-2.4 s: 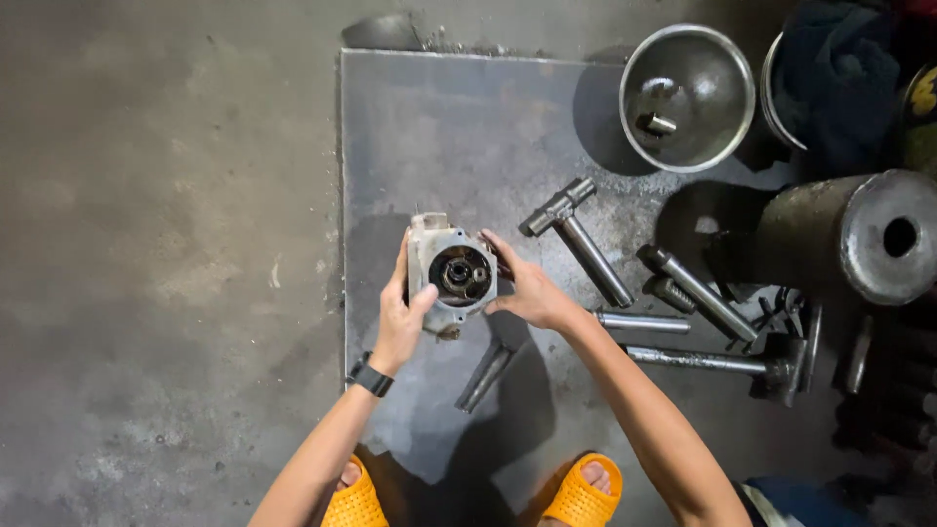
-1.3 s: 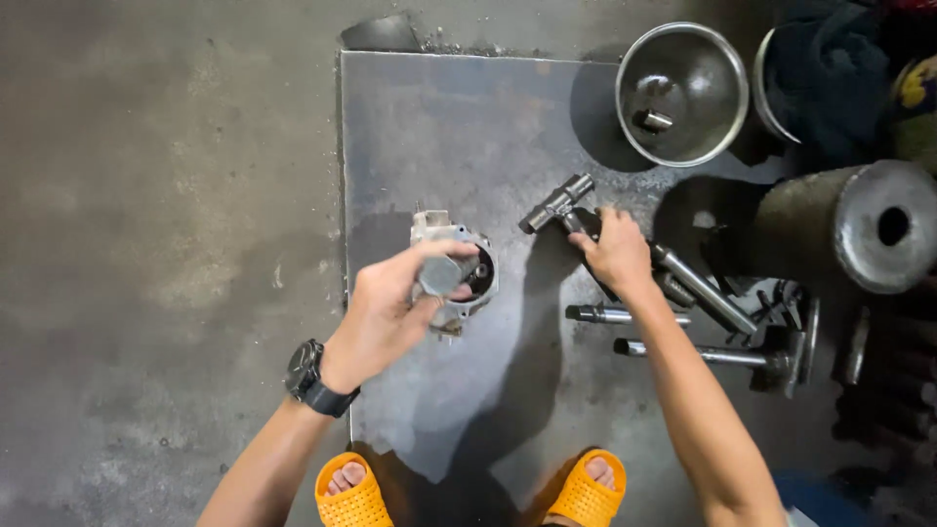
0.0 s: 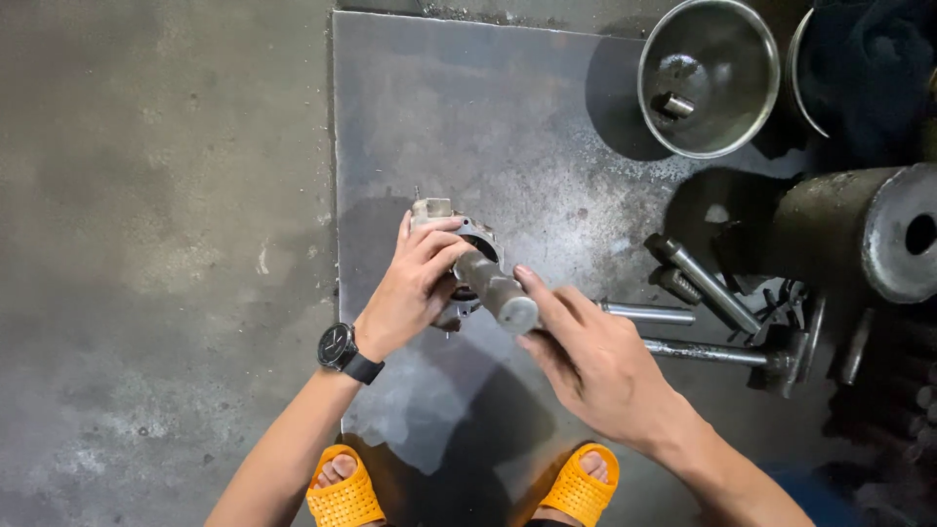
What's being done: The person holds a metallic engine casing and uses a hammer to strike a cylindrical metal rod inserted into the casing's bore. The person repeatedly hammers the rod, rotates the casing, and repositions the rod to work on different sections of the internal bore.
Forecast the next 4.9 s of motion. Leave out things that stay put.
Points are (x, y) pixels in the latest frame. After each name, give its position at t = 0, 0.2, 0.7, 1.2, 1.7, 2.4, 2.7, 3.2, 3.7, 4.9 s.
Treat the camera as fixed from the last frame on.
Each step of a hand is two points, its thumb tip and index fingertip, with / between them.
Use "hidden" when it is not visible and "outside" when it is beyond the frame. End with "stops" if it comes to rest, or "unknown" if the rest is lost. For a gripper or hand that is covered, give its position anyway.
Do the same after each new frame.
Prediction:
small steel hammer: (505, 296) (496, 294) (495, 293) (537, 320) (562, 306) (502, 298) (562, 331) (523, 337) (557, 339) (615, 414)
right hand: (523, 344)/(520, 267) (520, 340)/(515, 267) (520, 342)/(512, 275) (553, 371)/(561, 294) (562, 349)/(565, 292) (532, 350)/(521, 284) (573, 371)/(580, 311) (545, 375)/(538, 307) (568, 376)/(578, 309) (639, 393)/(620, 386)

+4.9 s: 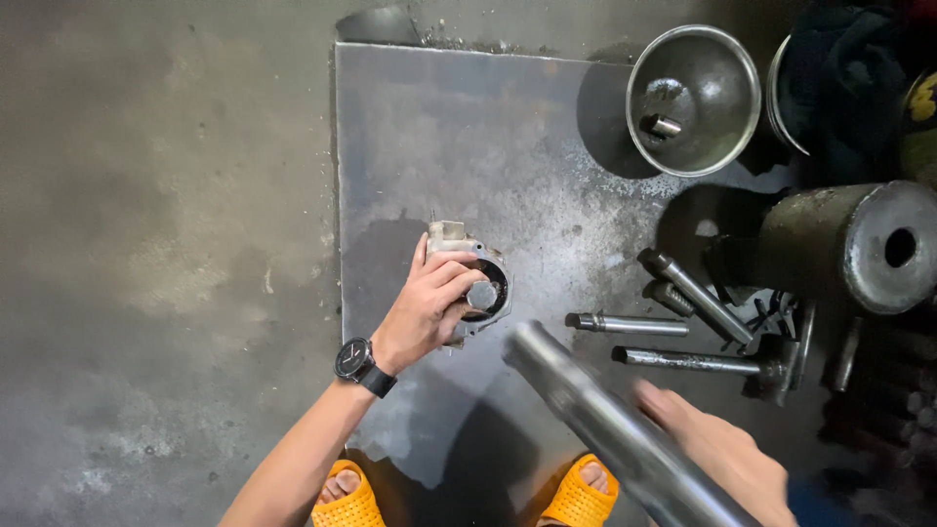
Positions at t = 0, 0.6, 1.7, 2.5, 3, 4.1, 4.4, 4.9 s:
metal engine casing: (468, 281) (468, 281) (487, 267) hidden hidden hidden hidden hidden
small steel hammer: (622, 432) (602, 242) (632, 204) stops
short steel punch rod: (479, 296) (464, 384) (555, 398) stops
left hand: (468, 305)/(483, 279) (475, 381)/(480, 346) (430, 248)/(447, 180) unknown
right hand: (645, 412)/(626, 404) (597, 272)/(617, 227) (526, 337)/(538, 211) unknown

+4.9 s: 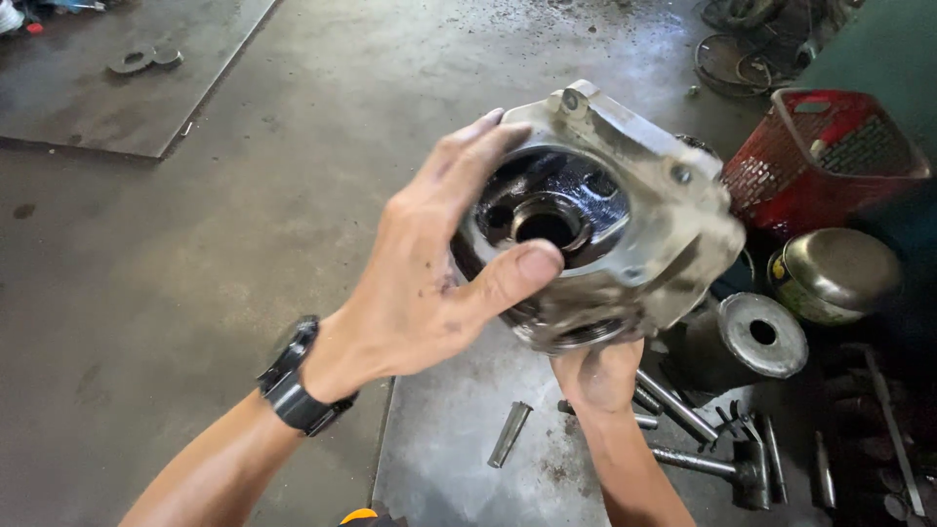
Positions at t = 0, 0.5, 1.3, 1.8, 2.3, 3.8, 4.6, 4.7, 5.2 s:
metal engine casing: (593, 217) (542, 314) (471, 297) (481, 318) (452, 324) (466, 365) (484, 325) stops
short steel punch rod: (509, 435) (509, 435) (509, 435) (509, 435) (509, 435) (509, 435) (509, 435) (517, 449) (509, 321)
left hand: (549, 247)/(513, 121) (445, 353)/(507, 213) (398, 364)/(404, 242) (394, 407)/(410, 235) (384, 401)/(409, 236) (479, 435)/(434, 331) (472, 461)/(434, 372) (459, 446)/(419, 379) (518, 414)/(526, 397)
right hand: (608, 324)/(584, 279) (595, 288)/(561, 286) (626, 327)/(533, 341) (555, 368)/(542, 350) (562, 364)/(530, 345) (511, 372)/(483, 374) (530, 452)/(519, 433) (538, 472)/(518, 456) (521, 368)/(526, 354)

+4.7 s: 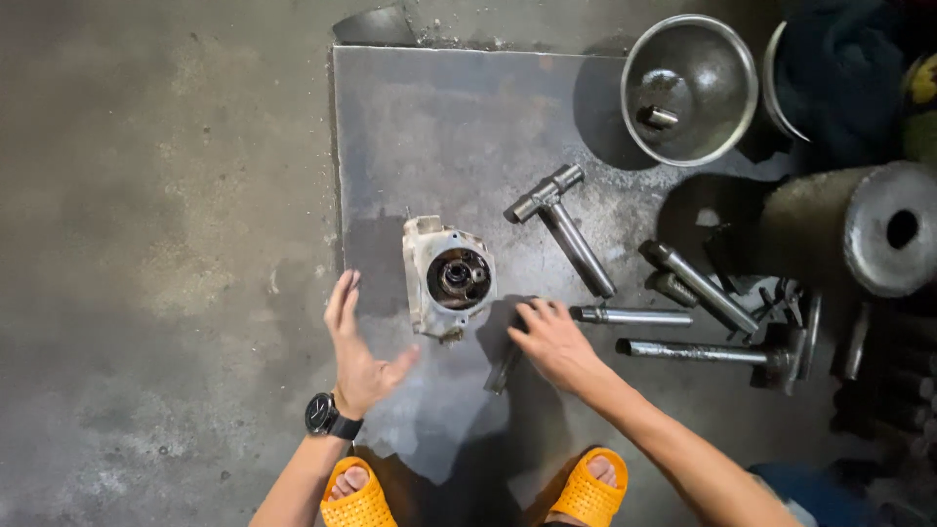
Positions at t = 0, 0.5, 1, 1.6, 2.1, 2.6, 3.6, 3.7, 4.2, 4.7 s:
small steel hammer: (556, 215) (556, 215) (558, 212) (568, 252) (490, 278) (497, 279) (493, 296) (493, 300) (582, 371) (538, 314)
short steel punch rod: (505, 363) (495, 291) (459, 262) (458, 269) (452, 264) hidden hidden hidden hidden (462, 270)
left hand: (429, 355)/(358, 290) (509, 339)/(524, 315) (465, 290)/(473, 248) (467, 291)/(469, 258) (464, 284)/(466, 252) (470, 283)/(472, 253) (458, 292)/(474, 262) (452, 291)/(469, 261) stops
right hand: (533, 346)/(510, 326) (516, 325)/(528, 290) (567, 252)/(584, 229) (565, 302)/(573, 274) (514, 327)/(510, 264) (551, 318)/(546, 281) (520, 337)/(510, 283) (524, 343)/(514, 285) (590, 385)/(595, 332) (556, 359)/(551, 311)

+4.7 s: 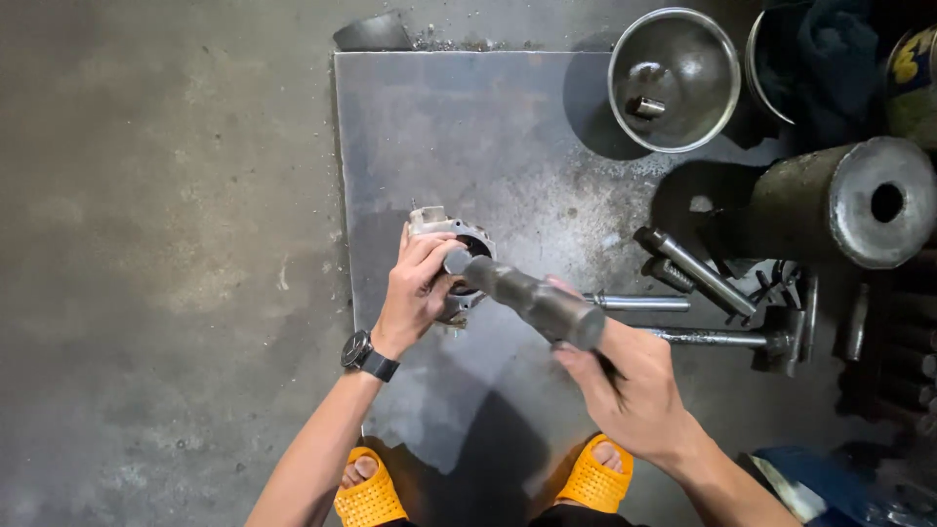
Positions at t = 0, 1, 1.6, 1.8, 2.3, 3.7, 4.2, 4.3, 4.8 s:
small steel hammer: (537, 303) (524, 306) (503, 298) (478, 276) (478, 289) (621, 219) (621, 219) (621, 219) (585, 180)
short steel punch rod: (455, 262) hidden hidden hidden hidden (526, 347) (502, 326) stops
shiny steel rod with dark stepped tip: (634, 303) (634, 303) (634, 303) (634, 303) (634, 303) (622, 274) (542, 246) (473, 195) (479, 233)
left hand: (453, 278)/(462, 247) (457, 280)/(461, 250) (452, 274)/(463, 244) (452, 273)/(461, 243) (449, 268)/(458, 239) (527, 359)/(533, 338) (553, 279)/(558, 240) (507, 245)/(503, 213) (486, 256)/(488, 212)
right hand: (558, 349)/(550, 300) (556, 350)/(552, 285) (527, 334)/(519, 271) (508, 310)/(503, 257) (504, 323)/(497, 263) (606, 295)/(606, 279) (691, 226)/(688, 181) (679, 171)/(683, 151) (593, 206)/(610, 201)

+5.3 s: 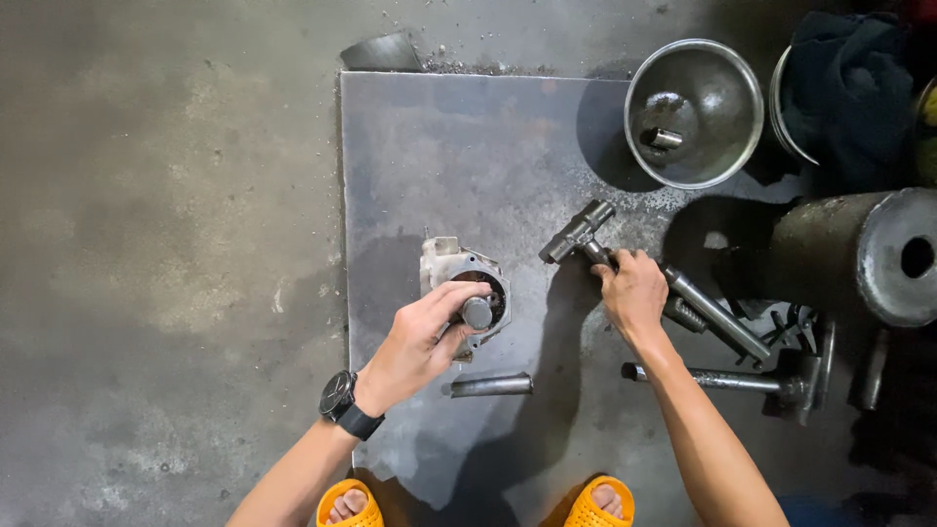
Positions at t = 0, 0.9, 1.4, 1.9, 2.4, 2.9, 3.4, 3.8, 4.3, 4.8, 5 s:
small steel hammer: (587, 242) (593, 244) (597, 244) (591, 341) (534, 398) (567, 425) (501, 394) (510, 376) (530, 382) (515, 391) (513, 379)
shiny steel rod with dark stepped tip: (473, 312) (490, 311) (491, 311) (491, 305) (480, 306) (489, 305) hidden hidden hidden hidden hidden
left hand: (471, 331)/(484, 288) (480, 329)/(495, 289) (478, 325)/(498, 290) (486, 315)/(493, 284) (486, 318)/(495, 292) (492, 319)/(498, 291) (483, 313)/(497, 286) (479, 310)/(495, 283) (489, 311)/(492, 280) stops
right hand: (594, 267)/(612, 261) (600, 269)/(618, 265) (603, 274)/(622, 255) (601, 376)/(609, 357) (565, 432)/(569, 367) (569, 437)/(577, 381) (547, 422)/(556, 376) (535, 402)/(535, 338) (553, 402)/(560, 340) (556, 412)/(558, 368) (539, 394)/(541, 336)

